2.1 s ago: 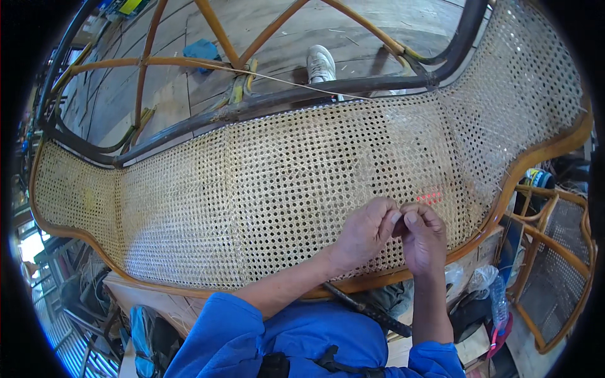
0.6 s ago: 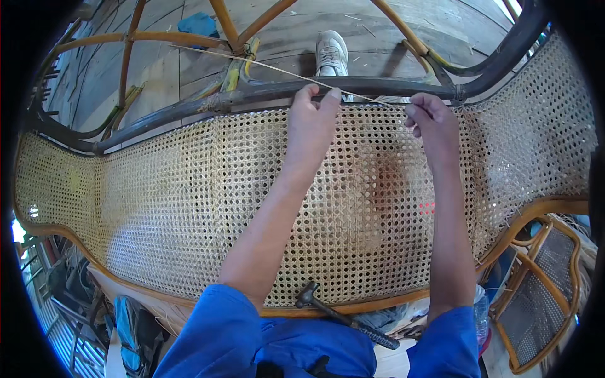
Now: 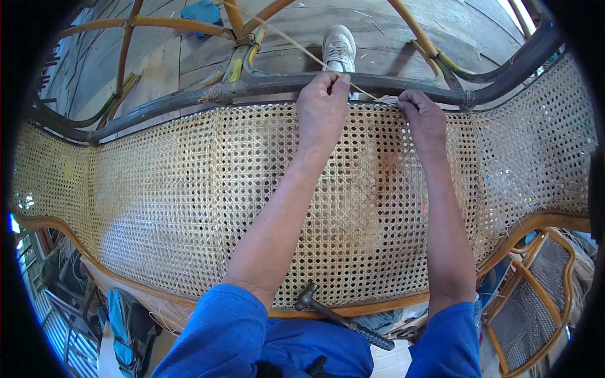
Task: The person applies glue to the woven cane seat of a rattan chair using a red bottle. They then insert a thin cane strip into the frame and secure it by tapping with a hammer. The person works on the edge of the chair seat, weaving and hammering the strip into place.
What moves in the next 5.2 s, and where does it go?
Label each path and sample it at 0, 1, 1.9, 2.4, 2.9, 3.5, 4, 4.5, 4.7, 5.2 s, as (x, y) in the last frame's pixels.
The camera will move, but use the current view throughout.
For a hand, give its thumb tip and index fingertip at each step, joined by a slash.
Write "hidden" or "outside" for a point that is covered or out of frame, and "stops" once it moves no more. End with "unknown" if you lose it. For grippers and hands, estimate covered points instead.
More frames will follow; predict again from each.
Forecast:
black-handled hammer: (344, 321) (344, 321) (344, 321) (344, 321) (344, 321) (377, 297) (436, 169) (438, 164) (432, 169) (428, 170)
thin cane strip: (310, 56) (314, 56) (377, 79) (328, 73) (303, 76) (309, 76) (276, 76) (277, 73) (276, 73) (287, 80)
left hand: (348, 78)/(346, 83) (377, 100)/(376, 107) (399, 104)/(396, 111) (363, 94)/(363, 101) (346, 94)/(339, 94) (345, 95)/(340, 92) (339, 97)/(336, 98) (338, 94)/(335, 93) (338, 97)/(334, 98) (336, 95)/(334, 92)
right hand: (400, 102)/(402, 97) (403, 106)/(399, 96) (403, 106)/(398, 99) (407, 108)/(399, 100) (416, 127)/(421, 110) (374, 324)/(377, 312) (431, 175)/(440, 179) (432, 164)/(439, 174) (424, 163)/(432, 174) (423, 169)/(430, 176)

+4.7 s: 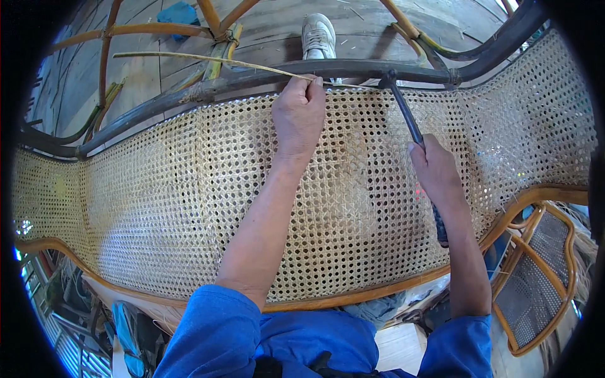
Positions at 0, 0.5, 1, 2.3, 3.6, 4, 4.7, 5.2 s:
black-handled hammer: (422, 149) (421, 149) (462, 150) (458, 141) stops
thin cane strip: (255, 66) (266, 72) (308, 30) (308, 30) (308, 30) (339, 54) (322, 44) (326, 46)
left hand: (320, 84)/(316, 85) (318, 82)/(315, 80) (307, 95)/(306, 87) (387, 143)/(393, 150) (342, 94)/(333, 90) (344, 72)/(339, 68) (348, 80)/(344, 76) (360, 84)/(358, 81)
right hand: (413, 144)/(422, 154) (413, 150)/(420, 156) (456, 151)/(468, 131) (406, 142)/(407, 135) (402, 101)/(399, 100) (384, 87)/(384, 79) (380, 87)/(381, 79) (384, 91)/(377, 82)

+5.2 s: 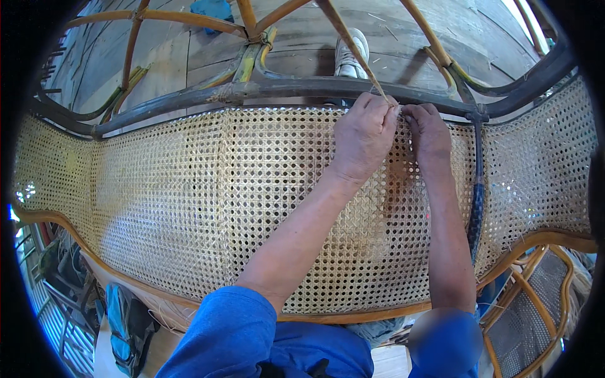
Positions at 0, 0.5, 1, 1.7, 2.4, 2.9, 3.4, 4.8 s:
black-handled hammer: (478, 182) (478, 182) (478, 182) (478, 182) (478, 182) (478, 182) (478, 182) (447, 186)
thin cane strip: (367, 68) (368, 69) (371, 70) (379, 65) (389, 62) (412, 55) (401, 51) (421, 65)
left hand: (393, 111)/(391, 106) (392, 111)/(392, 108) (389, 109)/(389, 106) (381, 106)/(379, 102) (381, 103)/(378, 99) (384, 103)/(382, 97) (382, 104)/(380, 99) (380, 108)/(379, 101)
right hand: (412, 119)/(407, 108) (413, 123)/(406, 112) (414, 122)/(408, 112) (411, 118)/(405, 107) (417, 121)/(406, 110) (417, 122)/(408, 111) (412, 116)/(411, 111) (442, 189)/(441, 186)

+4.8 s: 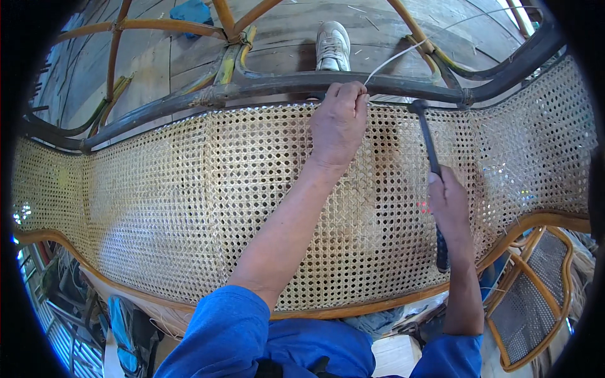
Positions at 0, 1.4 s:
black-handled hammer: (436, 173) (459, 214)
thin cane strip: (402, 53) (318, 68)
left hand: (363, 99)/(361, 93) (413, 150)/(390, 114)
right hand: (431, 176)/(430, 173) (447, 207)/(442, 197)

